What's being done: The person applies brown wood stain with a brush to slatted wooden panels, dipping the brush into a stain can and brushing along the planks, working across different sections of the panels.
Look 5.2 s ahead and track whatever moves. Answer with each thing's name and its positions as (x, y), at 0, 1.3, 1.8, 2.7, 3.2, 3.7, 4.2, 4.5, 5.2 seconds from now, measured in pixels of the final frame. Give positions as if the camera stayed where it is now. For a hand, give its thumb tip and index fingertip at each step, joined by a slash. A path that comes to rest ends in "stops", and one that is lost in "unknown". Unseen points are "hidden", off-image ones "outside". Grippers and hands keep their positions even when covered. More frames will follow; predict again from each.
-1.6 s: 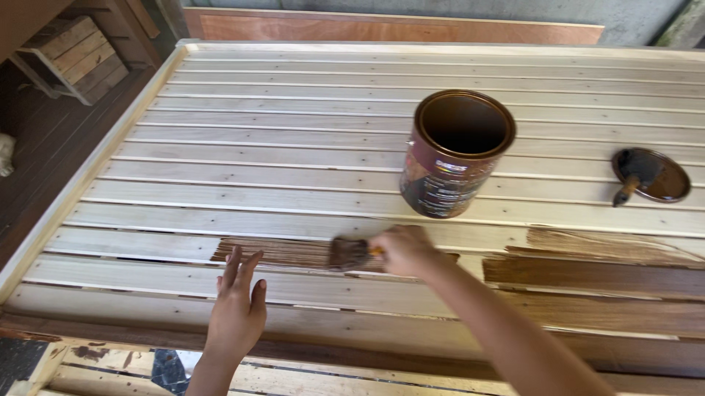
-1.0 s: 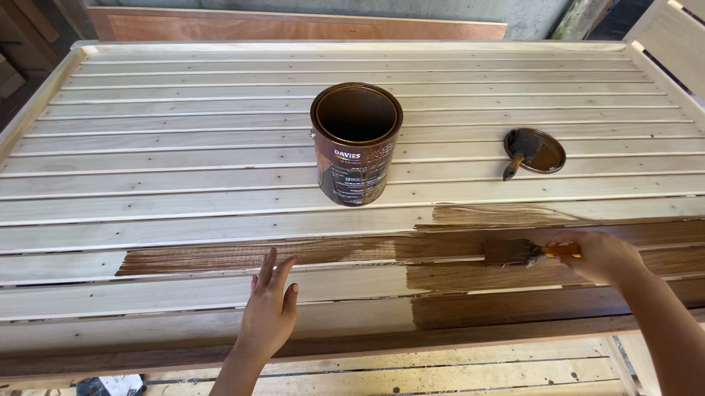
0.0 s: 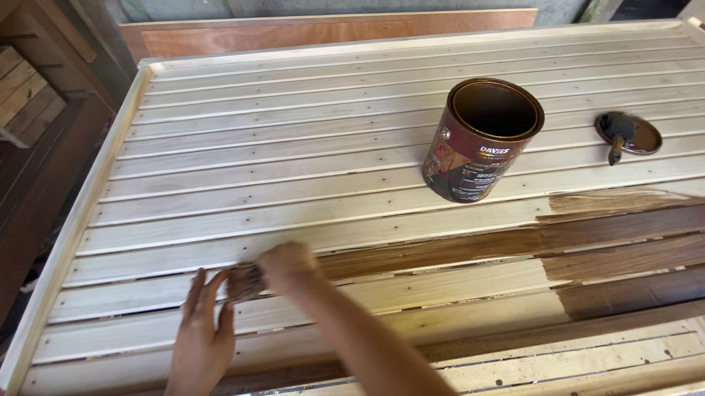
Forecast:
paintbrush with orange handle: (256, 278) (494, 281) (270, 308) (621, 266) (619, 279) (347, 302) (343, 321) (524, 303) (232, 344)
left hand: (231, 303)/(223, 271) (379, 267)/(375, 241) (243, 294)/(237, 266) (344, 303)/(336, 273) (341, 293)/(328, 267) (272, 322)/(261, 293) (257, 311)/(248, 284) (293, 304)/(284, 278) (204, 344)/(196, 317)
right hand: (270, 276)/(273, 271) (513, 280)/(504, 280) (288, 320)/(288, 309) (652, 276)/(660, 265) (638, 286)/(645, 286) (361, 309)/(381, 302) (359, 320)/(371, 313) (544, 305)/(539, 299) (262, 345)/(270, 339)

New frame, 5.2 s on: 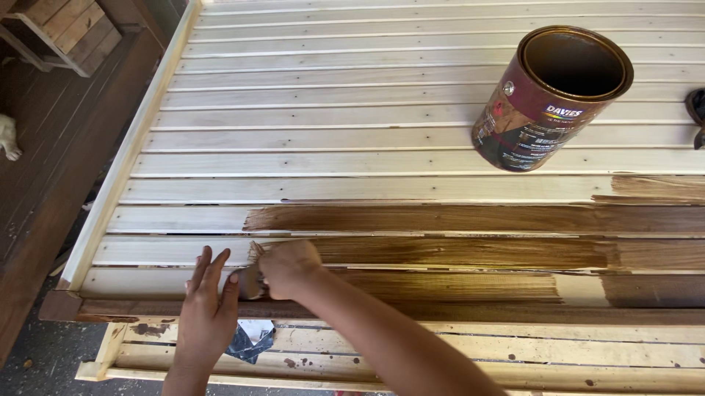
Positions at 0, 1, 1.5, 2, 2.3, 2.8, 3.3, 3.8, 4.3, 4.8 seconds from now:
paintbrush with orange handle: (258, 280) (645, 307) (668, 315) (590, 311) (624, 305) outside (537, 294) (607, 296) (369, 265) (540, 282)
left hand: (233, 275)/(227, 250) (435, 252)/(429, 226) (458, 251)/(450, 224) (461, 248)/(453, 222) (458, 248)/(450, 221) (473, 249)/(465, 220) (469, 248)/(464, 220) (456, 256)/(448, 228) (353, 236)/(347, 208) (368, 246)/(358, 220)
right hand: (285, 286)/(293, 281) (665, 311)/(663, 299) (693, 325)/(680, 308) (630, 322)/(605, 299) (649, 316)/(647, 303) outside (568, 291)/(581, 301) (631, 294)/(638, 295) (377, 254)/(400, 255) (553, 283)/(565, 287)

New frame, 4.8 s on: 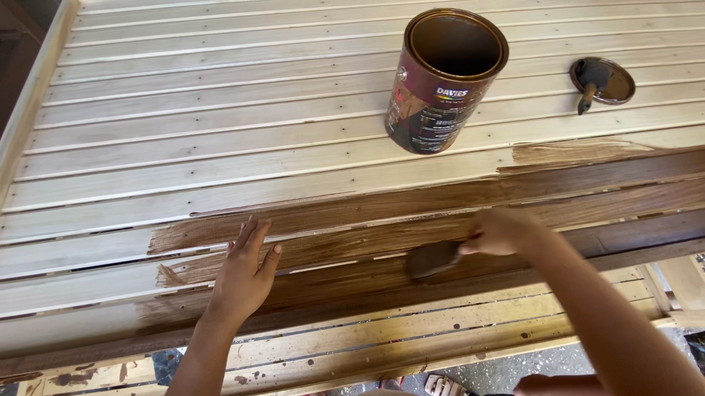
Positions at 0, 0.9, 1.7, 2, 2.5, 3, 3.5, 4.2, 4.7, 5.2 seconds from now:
paintbrush with orange handle: (451, 253) (487, 257) (286, 264) (146, 288) (394, 224) (287, 231) (248, 234) (528, 233) (483, 227) (277, 230)
left hand: (279, 246)/(268, 221) (329, 243)/(317, 216) (202, 266)/(186, 243) (116, 288)/(101, 266) (200, 248)/(185, 225) (192, 253)/(178, 230) (170, 262)/(155, 240) (361, 211)/(350, 187) (338, 218)/(324, 196) (261, 238)/(239, 217)
right hand: (460, 252)/(472, 254) (500, 260)/(506, 250) (312, 262)/(322, 255) (175, 287)/(183, 285) (406, 228)/(417, 223) (308, 235)/(321, 231) (266, 240)/(280, 227) (548, 238)/(551, 238) (495, 235)/(501, 220) (283, 238)/(306, 232)

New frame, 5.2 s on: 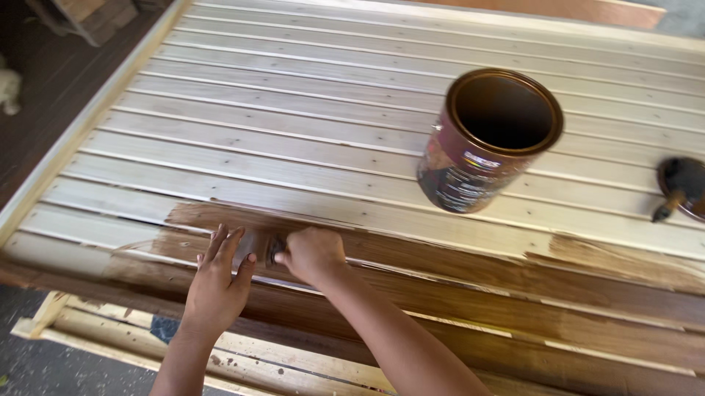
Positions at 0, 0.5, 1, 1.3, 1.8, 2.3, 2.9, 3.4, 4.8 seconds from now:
paintbrush with orange handle: (274, 250) (408, 249) (217, 216) (230, 219) (514, 288) (571, 313) (367, 255) (486, 285) (353, 250)
left hand: (252, 255)/(241, 227) (222, 247)/(212, 223) (186, 252)/(171, 223) (195, 253)/(182, 224) (357, 240)/(336, 196) (458, 228)/(406, 160) (282, 267)/(260, 238) (302, 272)/(279, 242) (221, 282)/(197, 257)
right hand: (277, 260)/(302, 260) (426, 262)/(424, 251) (228, 224)/(233, 226) (250, 227)/(247, 228) (536, 300)/(537, 300) (607, 324)/(605, 302) (391, 267)/(387, 257) (520, 299)/(505, 283) (376, 265)/(367, 251)

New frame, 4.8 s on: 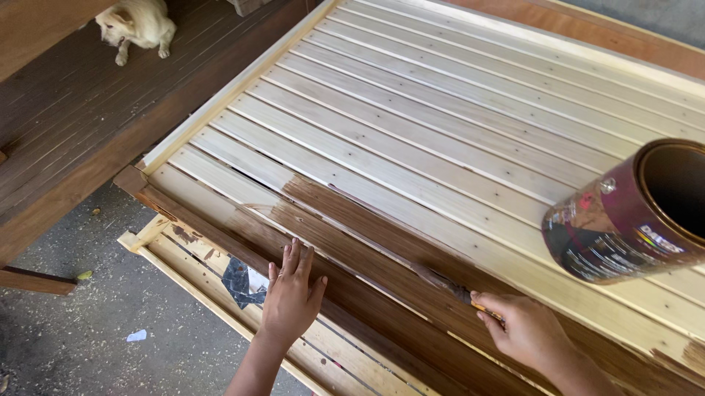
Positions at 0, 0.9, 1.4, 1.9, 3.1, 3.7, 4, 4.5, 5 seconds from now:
paintbrush with orange handle: (455, 290) (412, 297) (290, 249) (353, 296) (295, 258) (333, 294) (298, 285) (288, 281) (418, 368)
left hand: (322, 277)/(306, 246) (276, 265)/(267, 240) (257, 272)/(247, 242) (260, 274)/(252, 245) (252, 265)/(251, 238) (251, 269)/(249, 242) (251, 266)/(251, 241) (253, 260)/(253, 235) (281, 272)/(284, 249)
right hand: (477, 315)/(470, 297) (439, 317)/(429, 291) (306, 266)/(309, 258) (374, 305)/(374, 302) (314, 270)/(316, 267) (343, 311)/(345, 310) (313, 304)/(318, 306) (306, 298)/(309, 287) (446, 389)/(440, 375)

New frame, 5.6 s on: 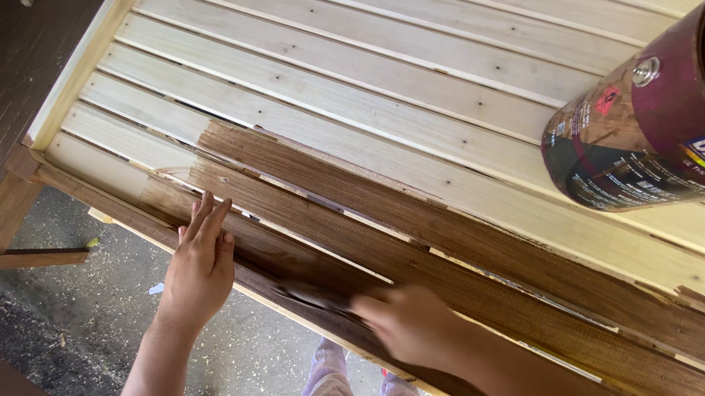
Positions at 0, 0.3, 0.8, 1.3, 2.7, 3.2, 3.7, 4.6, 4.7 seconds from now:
paintbrush with orange handle: (336, 305) (362, 314) (430, 347) (366, 291) (379, 331) outside (420, 347) (493, 384) outside
left hand: (224, 231)/(226, 202) (228, 234)/(231, 205) (273, 240)/(277, 210) (302, 251)/(306, 219) (322, 248)/(327, 217) (364, 255)/(369, 223) (389, 254)/(395, 224) (412, 291)/(417, 255) (407, 295)/(413, 258)
right hand: (369, 324)/(361, 314) (394, 333)/(391, 323) (464, 372)/(453, 359) (389, 307)/(393, 304) (410, 353)/(415, 356) outside (434, 353)/(457, 370) outside outside

